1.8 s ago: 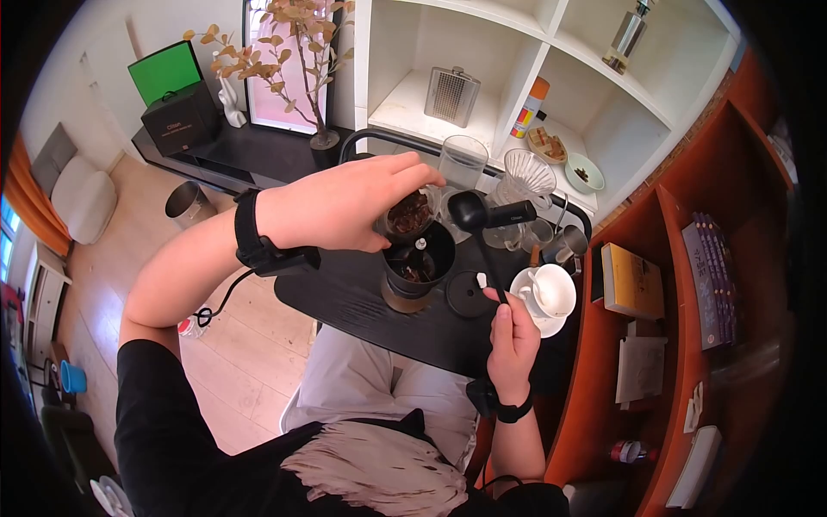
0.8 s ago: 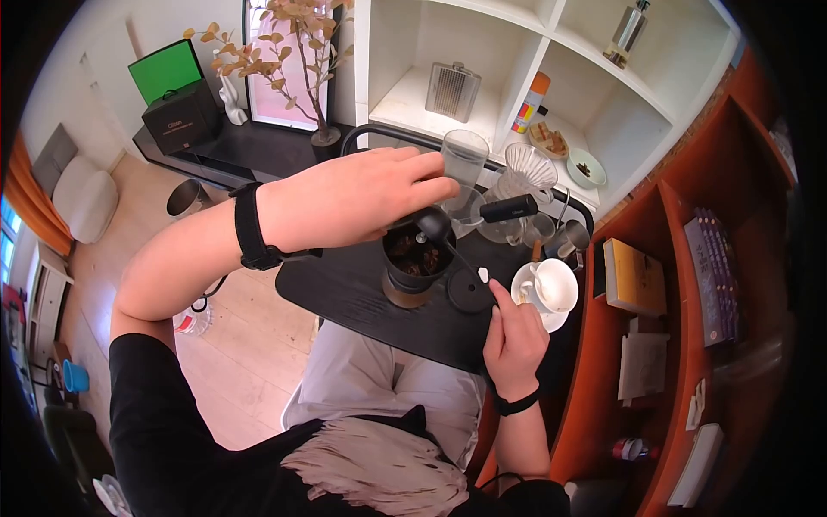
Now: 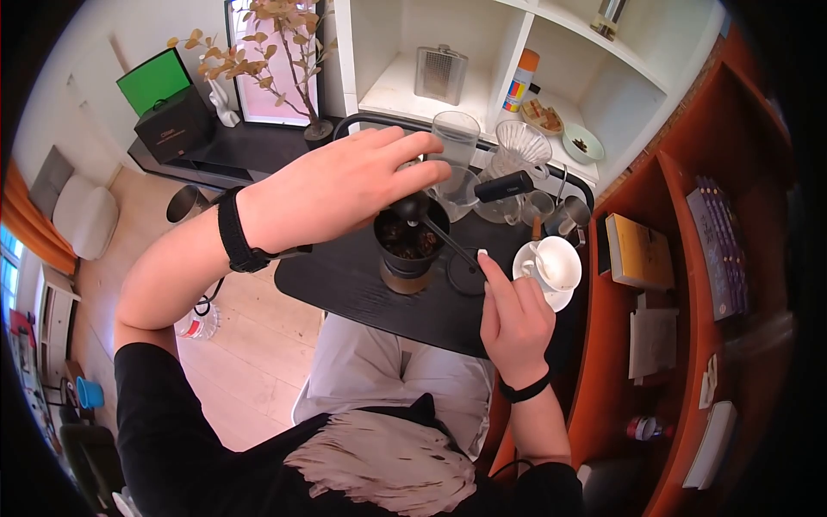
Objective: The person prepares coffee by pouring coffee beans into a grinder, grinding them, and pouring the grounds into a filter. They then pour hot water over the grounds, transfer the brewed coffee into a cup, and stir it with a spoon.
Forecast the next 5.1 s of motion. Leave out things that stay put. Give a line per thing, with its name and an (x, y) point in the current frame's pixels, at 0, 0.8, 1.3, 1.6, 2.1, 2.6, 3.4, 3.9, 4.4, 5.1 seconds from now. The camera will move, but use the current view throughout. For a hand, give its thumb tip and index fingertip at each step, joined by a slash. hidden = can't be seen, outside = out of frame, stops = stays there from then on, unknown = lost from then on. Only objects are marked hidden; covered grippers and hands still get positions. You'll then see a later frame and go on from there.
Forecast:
small clear glass jar: (394, 191) (388, 192) (355, 175) (323, 197) (327, 199) (346, 159) (356, 146) stops
black coffee scoop: (432, 225) (429, 219) (387, 195) (314, 217) (332, 210) (347, 171) (350, 159) stops
left hand: (373, 199)/(439, 171) (374, 204)/(440, 164) (365, 220)/(372, 136) (335, 231)/(328, 162) (336, 222)/(330, 177) (349, 181)/(345, 137) (356, 165)/(340, 139) (347, 265)/(336, 226) (428, 280)/(399, 204) (424, 283)/(391, 210)
right hand: (492, 289)/(484, 253) (491, 283)/(484, 252) (438, 273)/(430, 231) (350, 279)/(337, 242) (360, 305)/(366, 264) (471, 306)/(478, 290) (471, 306)/(476, 293) (460, 288)/(488, 254) (447, 288)/(460, 250) (460, 274)/(467, 242)

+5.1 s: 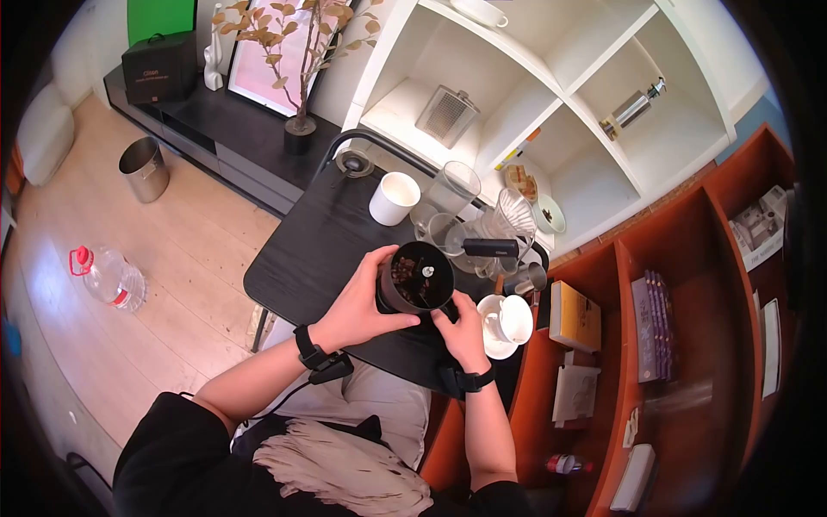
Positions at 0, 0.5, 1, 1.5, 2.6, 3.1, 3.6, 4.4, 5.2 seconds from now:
black coffee grinder: (416, 280) (415, 280) (399, 290) (404, 287) (432, 314) (422, 313) (423, 313) (428, 307) (449, 315)
round black grinder lid with white tab: (446, 310) (463, 274) (412, 277) (417, 276) (436, 302) (437, 304) (436, 302) (440, 295) (440, 295)
left hand: (414, 322)/(394, 246) (416, 322)/(399, 252) (414, 321)/(401, 235) (418, 307)/(410, 237) (427, 337)/(439, 257) (421, 342)/(434, 305) (427, 338)/(432, 309) (432, 334)/(438, 286) (438, 334)/(428, 243)
right hand: (431, 314)/(442, 286) (444, 297)/(463, 234) (397, 297)/(409, 241) (444, 272)/(440, 243) (459, 288)/(436, 277) (452, 324)/(445, 295) (438, 293)/(469, 294) (470, 310)/(490, 298) (444, 359)/(468, 338)

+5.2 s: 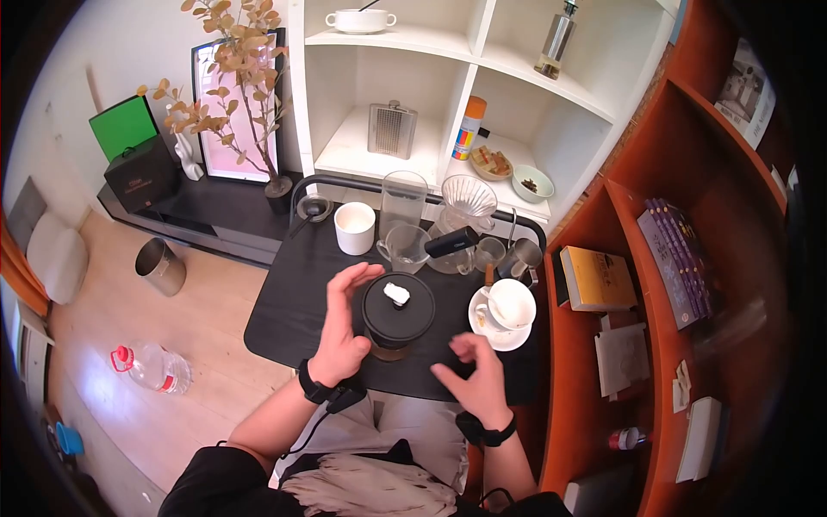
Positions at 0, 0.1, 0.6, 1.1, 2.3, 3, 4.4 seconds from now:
black coffee grinder: (394, 323) (394, 323) (407, 322) (412, 318) (399, 324) (403, 319) (406, 321)
left hand: (394, 347)/(360, 262) (406, 329)/(376, 280) (411, 295)/(399, 290) (413, 293)/(407, 288) (416, 304)/(411, 287) (421, 292)/(395, 283) (422, 317)/(408, 312)
right hand: (435, 368)/(455, 341) (407, 366)/(441, 305) (378, 348)/(403, 283) (375, 347)/(415, 264) (377, 339)/(405, 266) stops

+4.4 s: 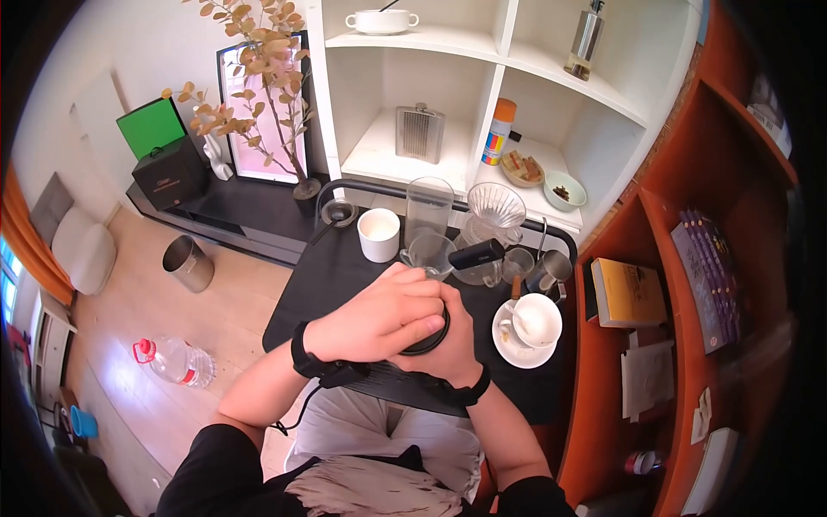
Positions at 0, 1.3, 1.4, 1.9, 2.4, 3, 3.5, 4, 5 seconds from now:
black coffee grinder: (420, 339) (419, 335) (430, 333) (426, 337) (435, 325) (423, 330) (427, 323) (427, 334) (430, 327)
left hand: (437, 335)/(423, 329) (419, 321)/(422, 300) (434, 324)/(430, 300) (438, 343)/(427, 327) (436, 344)/(416, 329) (422, 321)/(402, 309) (428, 334)/(421, 298) (423, 346)/(421, 332) (422, 306)/(394, 309)

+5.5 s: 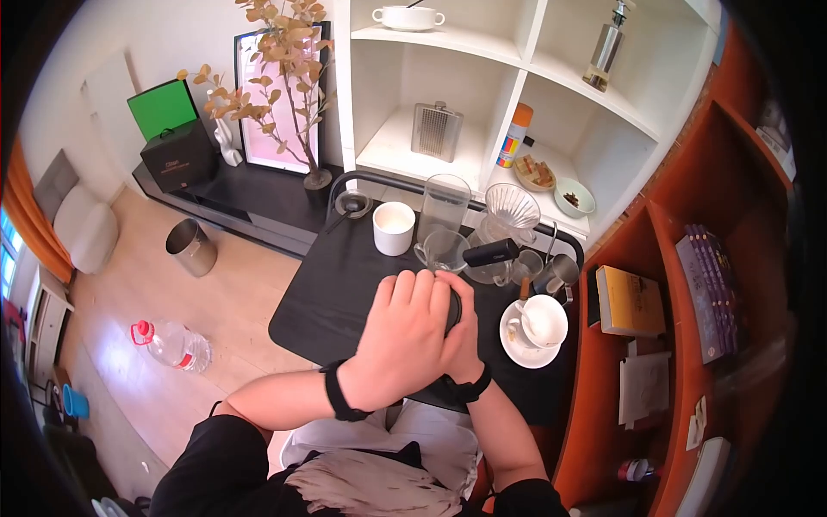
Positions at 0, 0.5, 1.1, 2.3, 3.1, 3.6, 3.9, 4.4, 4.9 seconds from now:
black coffee grinder: (451, 317) (448, 317) (452, 314) (417, 311) hidden hidden (417, 313) (435, 313) (449, 313)
round black grinder lid with white tab: (447, 308) (445, 308) (451, 305) (419, 297) hidden hidden (417, 301) (433, 303) (451, 305)
left hand: (458, 322)/(440, 296) (462, 331)/(440, 322) (455, 351)/(413, 339) (477, 328)/(454, 298) (478, 316)/(454, 312) (483, 312)/(465, 301) (484, 329)/(464, 297) (475, 327)/(454, 308) (466, 335)/(424, 335)
right hand: (409, 324)/(440, 273) (403, 336)/(441, 273) (403, 338)/(442, 275) (412, 317)/(441, 272) (399, 336)/(433, 280) (400, 339)/(431, 283) (448, 322)/(445, 268) (421, 317)/(436, 281) (405, 335)/(441, 274)

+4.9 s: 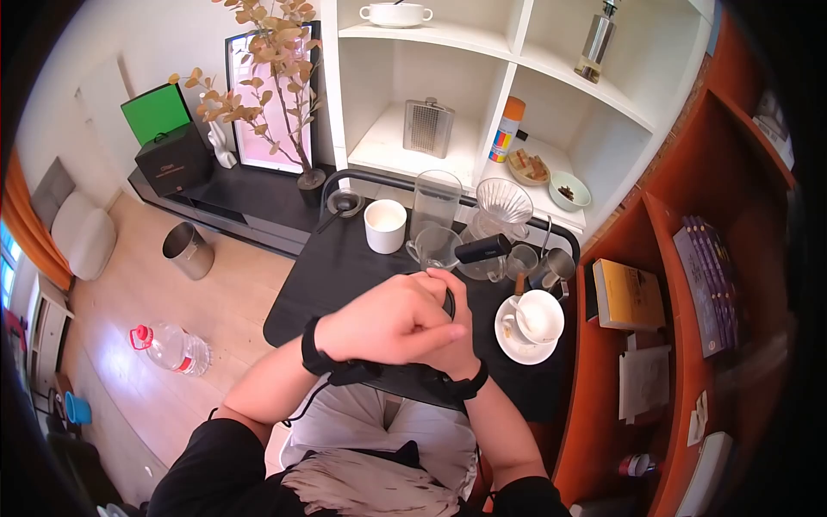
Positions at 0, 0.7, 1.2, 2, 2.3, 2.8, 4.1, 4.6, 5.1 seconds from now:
black coffee grinder: (441, 310) (418, 312) (415, 307) (443, 314) (441, 314) (439, 314) hidden (413, 307) hidden
round black grinder lid with white tab: (441, 302) (418, 300) (413, 296) (438, 303) (437, 304) (436, 305) hidden (412, 294) hidden
left hand: (457, 333)/(414, 334) (478, 320)/(447, 324) (469, 334)/(450, 310) (463, 314)/(447, 302) (454, 322)/(430, 320) (451, 304)/(432, 290) (474, 297)/(447, 308) (477, 328)/(453, 327) (471, 316)/(449, 313)
right hand: (397, 333)/(432, 271) (395, 334)/(432, 272) (405, 316)/(431, 274) (401, 322)/(439, 268) (394, 338)/(436, 269) (395, 332)/(439, 269) (394, 330)/(426, 282) (405, 322)/(431, 274) (394, 328)/(425, 277)

